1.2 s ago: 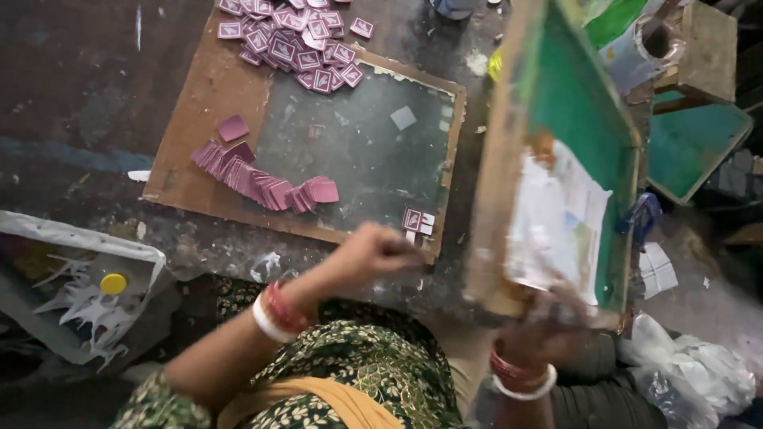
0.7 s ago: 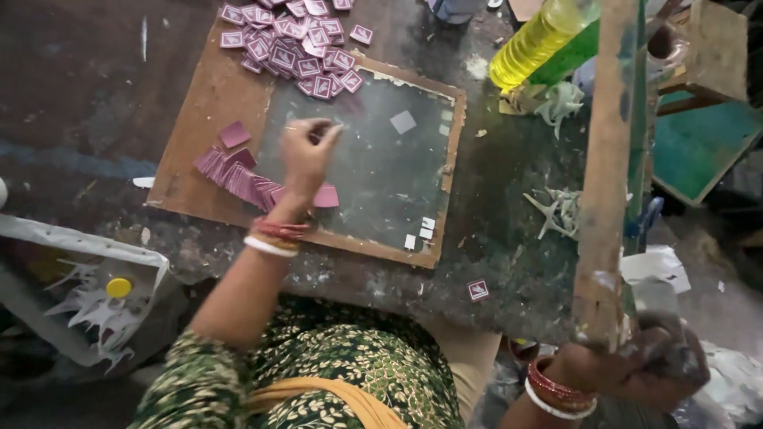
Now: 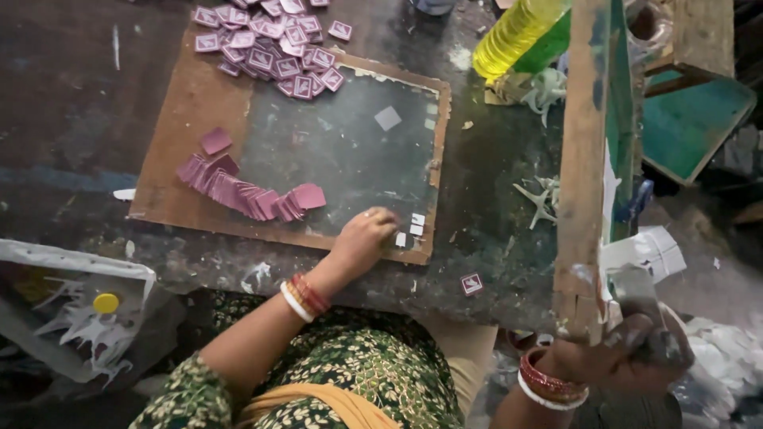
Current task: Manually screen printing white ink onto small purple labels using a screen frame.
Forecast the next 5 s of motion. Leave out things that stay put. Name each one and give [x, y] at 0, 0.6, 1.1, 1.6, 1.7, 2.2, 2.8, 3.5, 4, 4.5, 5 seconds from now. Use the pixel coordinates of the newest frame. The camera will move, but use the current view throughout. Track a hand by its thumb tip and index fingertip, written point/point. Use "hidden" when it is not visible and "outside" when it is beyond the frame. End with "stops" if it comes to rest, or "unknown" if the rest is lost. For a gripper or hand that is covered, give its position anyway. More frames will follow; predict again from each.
wooden screen frame with green mesh: [596, 161] [597, 162] [584, 154] [496, 186] [495, 183] [543, 162] [600, 147] [591, 149] [592, 157] [589, 157] [495, 183]
small ink-stained squeegee: [634, 296] [632, 293] [607, 301] [420, 202] [412, 209] [540, 292] [645, 284] [628, 281] [623, 289] [615, 281] [423, 210]
small purple label: [309, 195] [309, 195] [309, 195] [309, 195] [309, 195] [309, 195] [309, 195] [389, 209] [403, 214] [404, 215] [367, 171]
left hand: [387, 237]/[393, 231] [403, 240]/[407, 228] [399, 256]/[411, 246] [366, 282]/[349, 267] [365, 282]/[348, 266] [403, 275]/[406, 265] [323, 148]/[313, 147] [388, 228]/[389, 226] [395, 224]/[401, 219] [400, 239]/[407, 235] [368, 281]/[349, 267]
right hand: [650, 316]/[662, 314] [651, 317]/[659, 315] [602, 304]/[604, 294] [414, 207]/[409, 199] [410, 215]/[401, 206] [518, 288]/[522, 282] [657, 316]/[661, 311] [647, 309]/[654, 307] [640, 318]/[650, 314] [630, 308]/[637, 301] [420, 213]/[419, 204]

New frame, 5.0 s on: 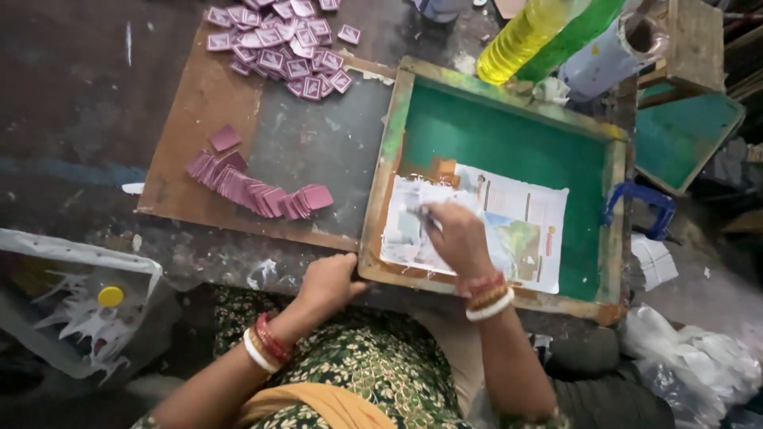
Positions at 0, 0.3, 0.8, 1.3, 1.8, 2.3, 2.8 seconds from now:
wooden screen frame with green mesh: [498, 191] [496, 189] [584, 161] [628, 167] [625, 165] [610, 169] [605, 170]
small ink-stained squeegee: [427, 216] [408, 252] [609, 307] [672, 316] [672, 317] [655, 307] [643, 303]
small purple label: [373, 175] [350, 146] [307, 91] stops
small purple label: [316, 197] [316, 197] [316, 197] [316, 197] [321, 212] [312, 195] [365, 221]
left hand: [370, 284]/[350, 270] [364, 283]/[349, 270] [405, 266]/[403, 264] [321, 137]/[311, 134] [319, 214]/[311, 202] [323, 213]/[317, 213] [366, 237]/[370, 225]
right hand: [423, 219]/[423, 209] [409, 267]/[395, 251] [581, 305]/[594, 298] [680, 346]/[684, 338] [675, 343]/[681, 337] [668, 336]/[676, 333] [660, 333]/[665, 330]

